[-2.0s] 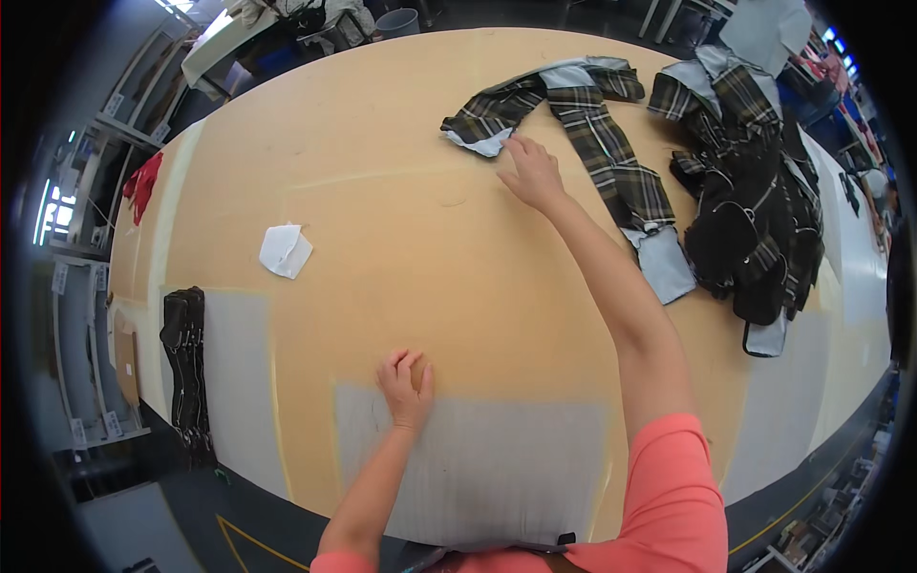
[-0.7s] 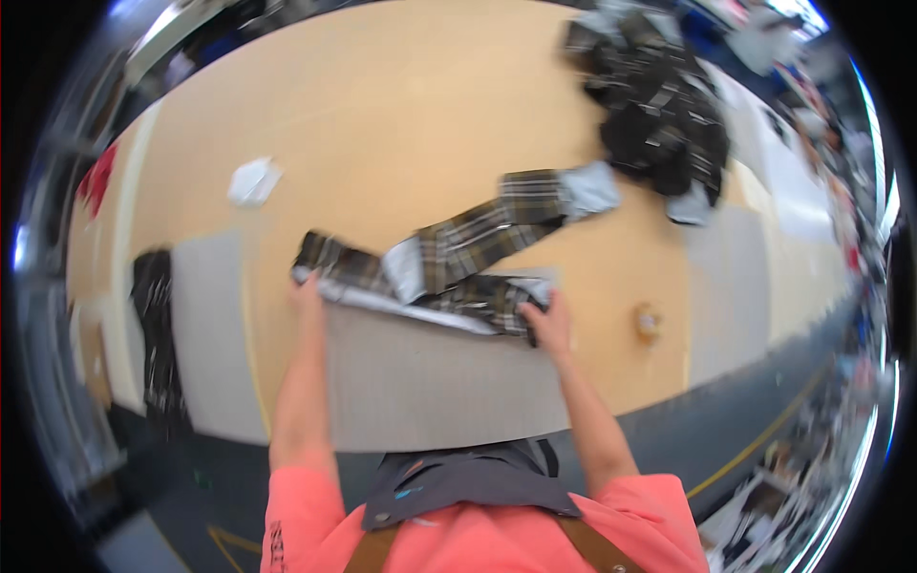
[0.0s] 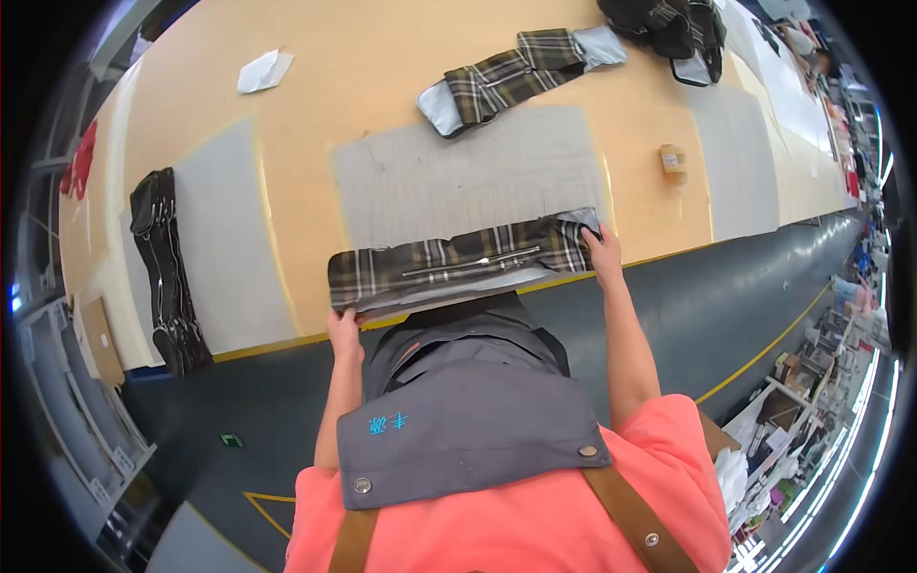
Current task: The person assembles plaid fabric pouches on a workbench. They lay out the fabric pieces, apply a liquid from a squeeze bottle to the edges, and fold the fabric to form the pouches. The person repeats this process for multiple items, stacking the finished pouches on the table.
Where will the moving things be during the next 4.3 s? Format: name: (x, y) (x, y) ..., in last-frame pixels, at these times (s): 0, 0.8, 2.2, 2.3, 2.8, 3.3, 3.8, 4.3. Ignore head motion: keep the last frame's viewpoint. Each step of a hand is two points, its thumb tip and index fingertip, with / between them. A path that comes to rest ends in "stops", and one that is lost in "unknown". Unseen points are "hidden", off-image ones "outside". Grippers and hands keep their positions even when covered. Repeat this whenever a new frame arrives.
plaid fabric pouch piece with zipper: (519, 76) (519, 76) (518, 77) (505, 80) (458, 203) (445, 203) (455, 204) (471, 198)
left hand: (348, 304)/(340, 293) (345, 279)/(335, 269) (414, 126)/(403, 129) (394, 131)/(390, 137) (339, 225)/(340, 227) (387, 233)/(361, 210) (325, 225)/(332, 223) (433, 217)/(421, 209)
right hand: (583, 225)/(586, 217) (587, 227)/(596, 226) (607, 67)/(616, 72) (617, 75)/(621, 81) (595, 191)/(595, 193) (511, 213)/(514, 188) (577, 184)/(570, 178) (475, 219)/(473, 201)

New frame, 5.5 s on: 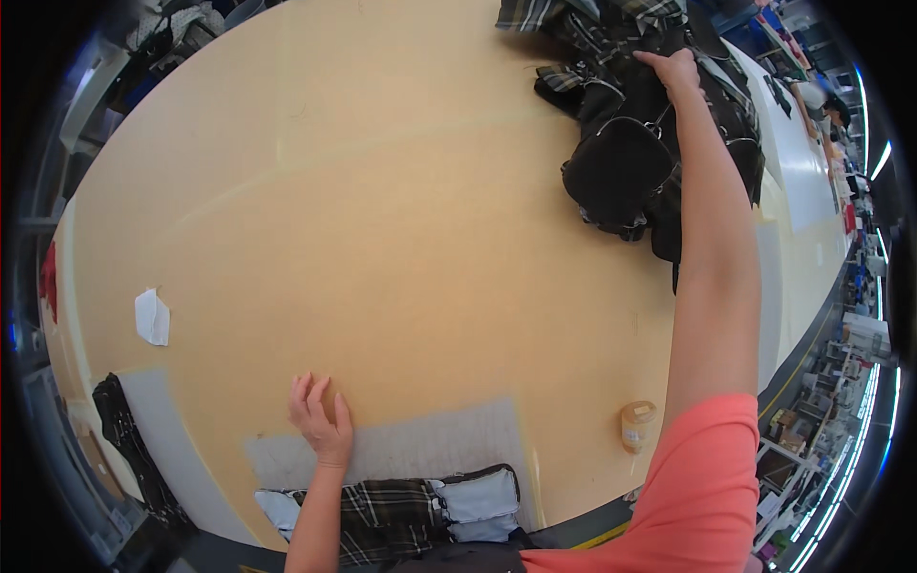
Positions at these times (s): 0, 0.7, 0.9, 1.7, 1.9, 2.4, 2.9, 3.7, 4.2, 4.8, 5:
plaid fabric pouch piece with zipper: hidden (450, 245) (386, 294) (269, 380) outside (323, 473) (347, 428) (354, 430) (354, 435) stops
plaid fabric pouch piece with zipper: hidden (316, 223) (303, 341) (303, 341) (303, 341) (303, 341) (303, 341) (303, 341) (303, 341) (344, 312) (335, 321)
left hand: (337, 397)/(324, 382) (341, 389)/(326, 371) (348, 389)/(333, 370) (330, 429)/(336, 417) (291, 430)/(333, 409) (221, 455)/(223, 446) (253, 450)/(222, 444) (231, 438)/(230, 438) (345, 456)/(326, 437) (256, 357)/(226, 354) (229, 369)/(217, 360)
right hand: (641, 57)/(676, 63) (395, 203)/(389, 178) (370, 237)/(370, 184) (347, 310)/(353, 265) unknown

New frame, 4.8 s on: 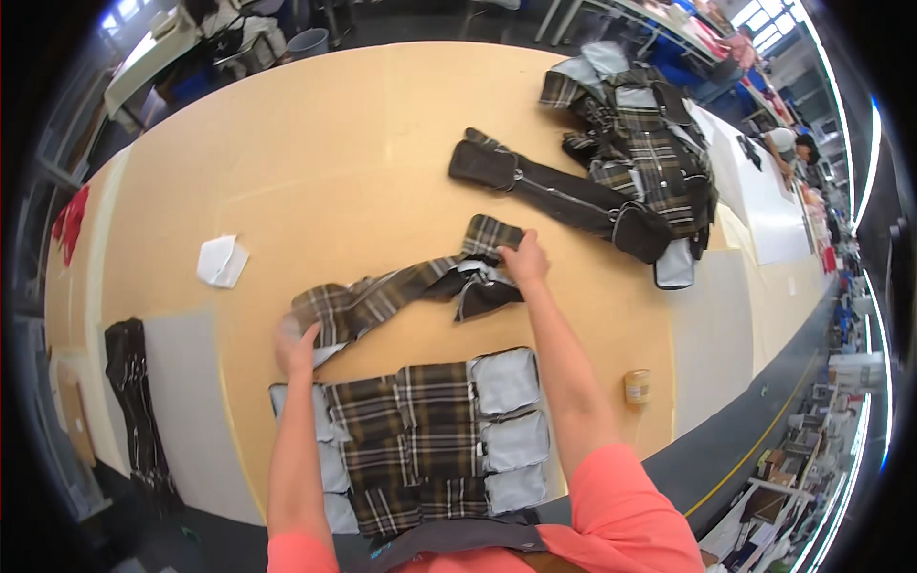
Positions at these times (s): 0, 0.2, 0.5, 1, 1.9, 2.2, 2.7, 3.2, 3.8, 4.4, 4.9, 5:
plaid fabric pouch piece with zipper: (408, 286) (411, 283) (494, 269) (410, 338) (399, 333) (406, 338) (412, 329) stops
plaid fabric pouch piece with zipper: (566, 196) (566, 196) (566, 196) (566, 196) (566, 196) (566, 196) (566, 196) (560, 198) (641, 158) (559, 263) (251, 250) (220, 257)
left hand: (313, 323)/(279, 319) (299, 317)/(283, 312) (326, 272)/(327, 267) (280, 336)/(265, 328) (274, 336)/(270, 336) (277, 343)/(274, 342) (413, 335)/(400, 323) (396, 350)/(392, 344) (449, 326)/(448, 308) (445, 304)/(187, 197) (166, 285)/(135, 222) (124, 272)/(89, 224)
right hand: (500, 247)/(523, 237) (514, 241)/(525, 242) (647, 249)/(645, 248) (534, 320)/(537, 312) (539, 305)/(540, 306) (539, 302)/(540, 305) (434, 334)/(437, 318) (503, 194)/(506, 174) (691, 153)/(686, 139) (695, 159)/(672, 106) (436, 436)/(410, 319) (397, 408)/(388, 365)

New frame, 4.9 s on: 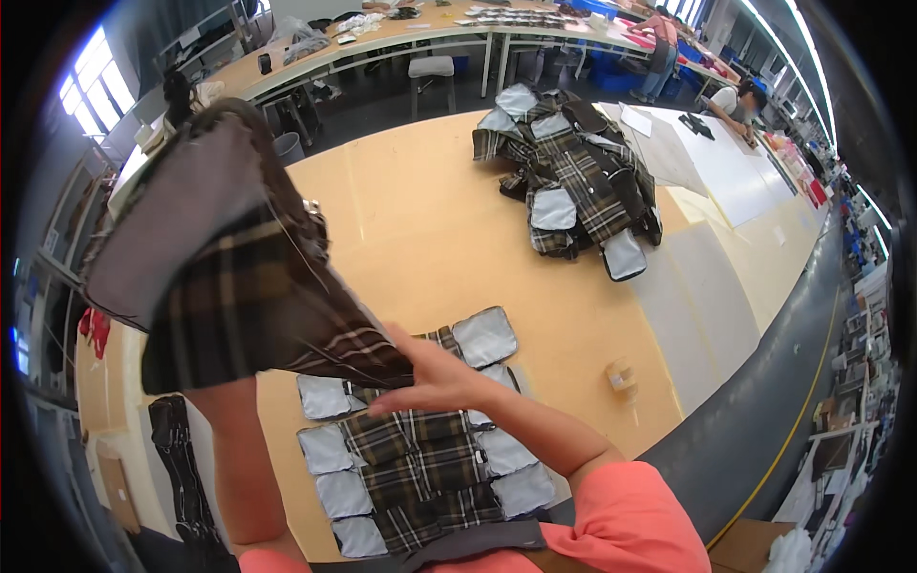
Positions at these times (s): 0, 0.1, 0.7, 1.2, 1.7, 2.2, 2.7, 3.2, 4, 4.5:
plaid fabric pouch piece with zipper: (265, 279) (252, 293) (378, 304) (391, 317) stops
amber squeeze bottle: (620, 378) (620, 378) hidden hidden hidden hidden (629, 383) (588, 294) (508, 270) (513, 263)
left hand: (225, 308)/(211, 275) (201, 302)/(184, 276) (283, 333)/(283, 335) (309, 359)/(291, 344) (304, 345)/(303, 340) (406, 326)/(391, 302) (447, 326)/(443, 299) (438, 331)/(435, 305) stops
right hand: (380, 393)/(359, 324) (376, 402)/(367, 373) (446, 261)/(451, 258) (484, 275)/(487, 259) (474, 277)/(471, 271) (481, 328)/(477, 312) (619, 402)/(642, 380) (590, 304)/(590, 281) (520, 269)/(514, 264) (529, 267)/(521, 256)

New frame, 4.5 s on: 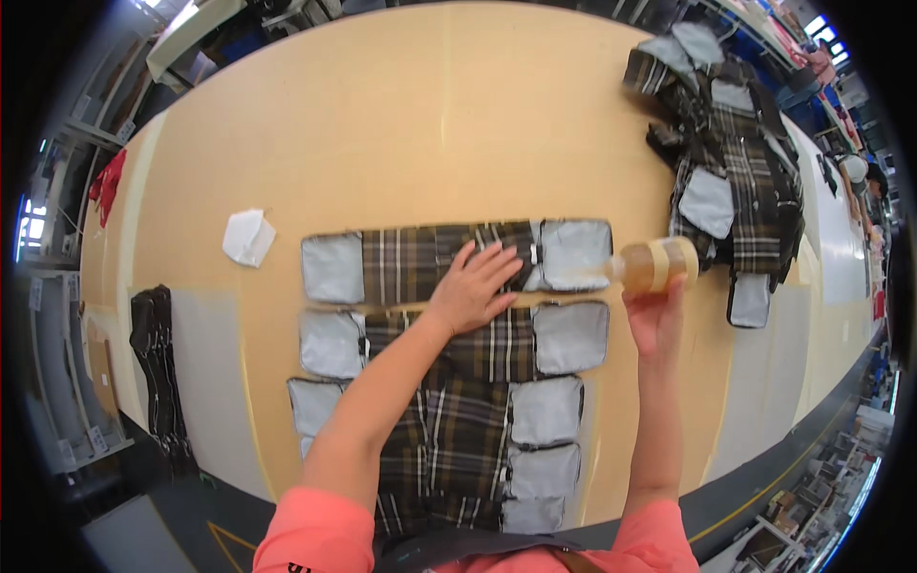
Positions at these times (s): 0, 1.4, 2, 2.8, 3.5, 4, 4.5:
amber squeeze bottle: (656, 265) (615, 265) (609, 265) (626, 270) (603, 360) (594, 368) (595, 369)
right hand: (671, 279)/(661, 253) (619, 278)/(638, 248) (610, 276)/(633, 249) (656, 281)/(638, 256) (604, 379)/(633, 338) (584, 393)/(625, 343) (588, 394)/(629, 346)

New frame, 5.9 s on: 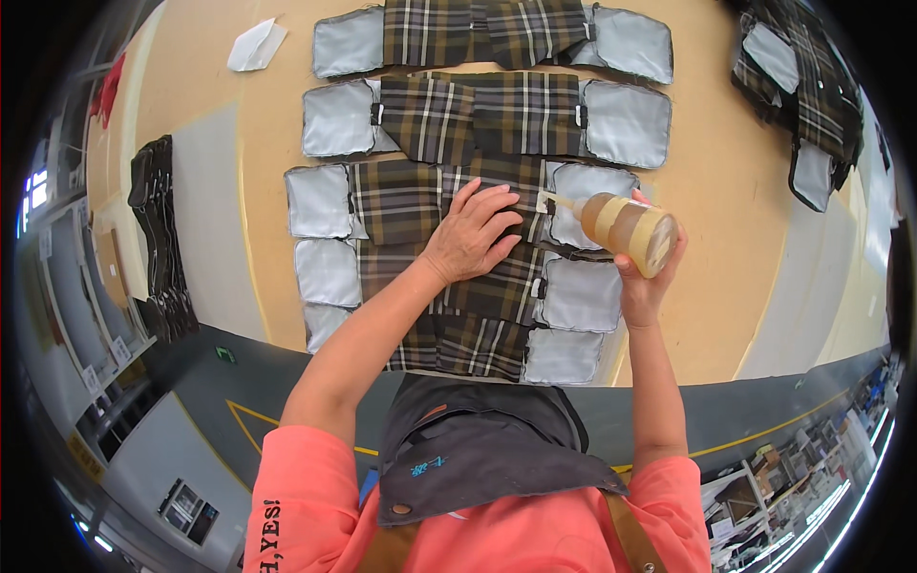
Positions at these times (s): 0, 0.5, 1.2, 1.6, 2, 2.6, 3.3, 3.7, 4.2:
amber squeeze bottle: (628, 231) (725, 285) (608, 333) (613, 325) (666, 335) (587, 389) (587, 393) (641, 360) (426, 345)
left hand: (512, 237)/(517, 220) (518, 272)/(529, 258) (494, 318)/(503, 300) (485, 326)/(493, 310) (524, 369)/(536, 354) (488, 368)/(503, 353) (488, 366)/(501, 352) (409, 354)/(394, 333) (453, 359)/(431, 331)
right hand: (615, 263)/(662, 209) (751, 318)/(726, 265) (594, 356)/(643, 313) (600, 350)/(649, 307) (690, 364)/(669, 316) (580, 414)/(621, 372) (593, 416)/(620, 371) (665, 405)/(654, 338) (422, 374)/(454, 307)

